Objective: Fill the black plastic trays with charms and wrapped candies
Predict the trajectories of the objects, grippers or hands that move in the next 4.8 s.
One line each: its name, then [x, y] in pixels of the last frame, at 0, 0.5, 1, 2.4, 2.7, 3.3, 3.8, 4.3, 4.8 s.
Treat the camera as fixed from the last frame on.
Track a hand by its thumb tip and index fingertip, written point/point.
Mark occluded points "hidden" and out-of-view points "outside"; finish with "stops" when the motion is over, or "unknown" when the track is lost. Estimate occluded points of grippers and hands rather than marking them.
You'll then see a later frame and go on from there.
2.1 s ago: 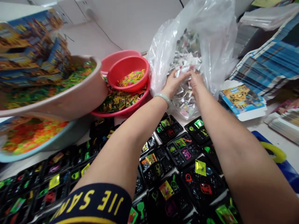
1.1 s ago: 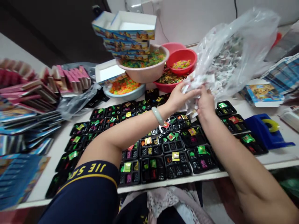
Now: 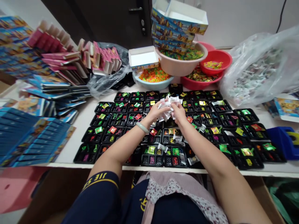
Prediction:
handful of white wrapped candies: [168, 106] [179, 103] [203, 104] [103, 117] [96, 125] [83, 129] [112, 143] [121, 140] [121, 132]
small bunch of white wrapped candies: hidden hidden hidden [140, 116] [144, 137] [150, 137] [138, 156] [147, 151] [153, 126]
left hand: [171, 109]/[168, 101] [180, 105]/[179, 99] [202, 106]/[202, 101] [106, 114]/[109, 111] [100, 123]/[101, 120] [87, 126]/[86, 125] [113, 142]/[115, 136] [125, 141]/[126, 134] [124, 131]/[124, 125]
right hand: [171, 104]/[172, 104] [181, 101]/[183, 101] [205, 103]/[207, 102] [137, 116]/[139, 115] [142, 139]/[141, 137] [146, 140]/[145, 137] [136, 162]/[131, 158] [145, 155]/[141, 151] [150, 129]/[148, 125]

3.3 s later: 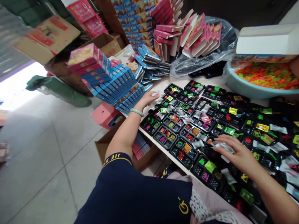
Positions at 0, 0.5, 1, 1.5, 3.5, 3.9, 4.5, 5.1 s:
handful of white wrapped candies: [156, 98] [178, 126] [188, 129] [191, 121] hidden [198, 113] [203, 122] [198, 124]
small bunch of white wrapped candies: [224, 148] [198, 156] [214, 161] [236, 137] [237, 108] [263, 106] [242, 138] [240, 137]
left hand: [160, 97]/[158, 95] [182, 127]/[182, 120] [193, 133]/[193, 124] [197, 123]/[195, 114] unknown
right hand: [217, 147]/[214, 142] [194, 161]/[189, 152] [209, 162]/[205, 154] [228, 138]/[226, 132] [240, 99]/[237, 96] [264, 101]/[261, 97] [243, 143]/[233, 134] [234, 138]/[232, 134]

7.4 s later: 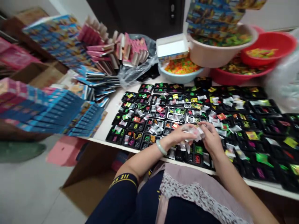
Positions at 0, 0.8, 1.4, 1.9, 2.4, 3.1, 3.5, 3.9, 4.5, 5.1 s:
handful of white wrapped candies: [193, 133] [112, 119] [102, 124] [105, 122] [111, 117] [111, 120] [112, 119] [112, 118] [113, 116] [120, 109]
left hand: [198, 138]/[197, 130] [111, 117]/[113, 113] [101, 123]/[104, 119] [105, 121]/[108, 118] [110, 116]/[114, 113] [110, 117]/[113, 115] [113, 116]/[115, 113] [112, 115]/[115, 112] [113, 113]/[116, 110] [120, 107]/[123, 104]
right hand: [203, 125]/[201, 124] [132, 99]/[129, 98] [127, 100]/[128, 99] [131, 97]/[133, 96] [139, 94]/[142, 96] [139, 93]/[138, 93] [142, 103]/[143, 100] [144, 95]/[144, 93] [139, 91]/[139, 88] [154, 88]/[151, 88]

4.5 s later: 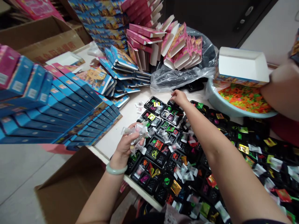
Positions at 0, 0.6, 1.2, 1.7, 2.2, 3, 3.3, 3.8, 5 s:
handful of white wrapped candies: [137, 136] [151, 130] [181, 129] [169, 130] [167, 130] [170, 129] [171, 129] [169, 131] [174, 135]
left hand: [140, 134]/[142, 126] [154, 130]/[155, 121] [187, 132]/[183, 123] [174, 131]/[172, 121] [172, 130]/[171, 122] [176, 130]/[174, 121] [176, 130]/[174, 122] [176, 131]/[173, 122] [179, 136]/[178, 126]
right hand: [171, 100]/[171, 96] [193, 105]/[188, 103] [194, 121]/[190, 117] [191, 114]/[187, 113] [195, 102]/[193, 102] [204, 113]/[199, 112] [209, 122]/[203, 117] [209, 120]/[208, 121] [219, 112]/[218, 111]

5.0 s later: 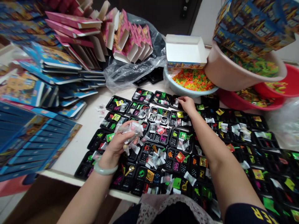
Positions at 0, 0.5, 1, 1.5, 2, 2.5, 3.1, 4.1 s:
handful of white wrapped candies: [131, 134] [136, 135] [129, 139] [125, 141] [123, 142] [120, 144] [127, 139] [124, 147]
white wrapped candy: hidden hidden [158, 125] [157, 128] [169, 121] [174, 112] hidden hidden
left hand: [135, 134]/[136, 123] [138, 134]/[139, 124] [132, 137]/[134, 128] [127, 140]/[129, 131] [125, 141]/[127, 131] [121, 142]/[125, 134] [131, 137]/[132, 128] [126, 146]/[130, 136]
right hand: [179, 100]/[178, 99] [158, 116]/[156, 116] [158, 129]/[158, 124] [156, 130]/[159, 123] [166, 120]/[167, 118] [173, 112]/[174, 111] [185, 107]/[186, 104] [162, 124]/[159, 125]

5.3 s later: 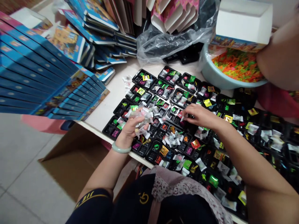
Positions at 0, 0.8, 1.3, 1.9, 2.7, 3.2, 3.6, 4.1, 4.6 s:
handful of white wrapped candies: [143, 119] [144, 120] [144, 121] [144, 120] [145, 121] [150, 122] [148, 123] stops
left hand: [144, 118]/[147, 111] [146, 120]/[149, 113] [146, 119]/[148, 112] [146, 119]/[148, 112] [147, 119]/[150, 112] [152, 121]/[155, 113] [150, 122]/[153, 114] stops
right hand: [184, 118]/[182, 118] [184, 122]/[183, 123] [182, 123]/[178, 122] [179, 118]/[178, 118] [200, 126]/[195, 125] [208, 135]/[207, 136] [212, 135]/[209, 137] [210, 132]/[207, 134] [204, 135]/[200, 133]

